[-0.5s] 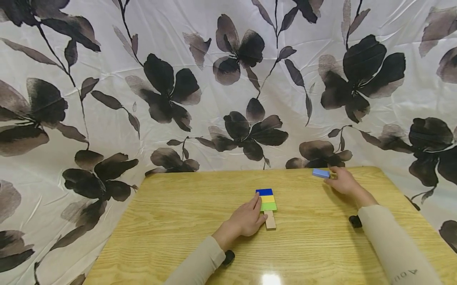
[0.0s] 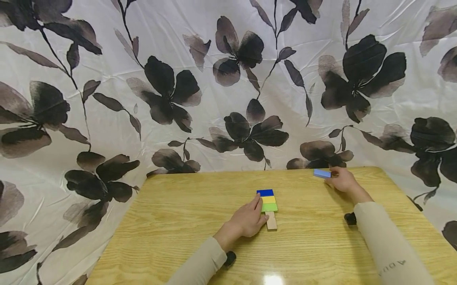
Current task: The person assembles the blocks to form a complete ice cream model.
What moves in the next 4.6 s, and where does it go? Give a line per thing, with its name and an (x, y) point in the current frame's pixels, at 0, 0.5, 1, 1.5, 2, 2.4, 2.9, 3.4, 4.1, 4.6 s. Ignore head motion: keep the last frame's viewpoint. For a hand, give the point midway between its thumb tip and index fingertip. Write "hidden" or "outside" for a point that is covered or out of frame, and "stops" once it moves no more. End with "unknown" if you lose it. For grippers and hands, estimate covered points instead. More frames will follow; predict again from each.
light blue block: (322, 173) (322, 174) (321, 175) (318, 177) (308, 180) (300, 181) (290, 183) (280, 185) (272, 186) (268, 187)
right hand: (320, 174) (319, 175) (318, 178) (314, 180) (305, 182) (297, 183) (287, 185) (278, 186) (269, 187) (266, 187)

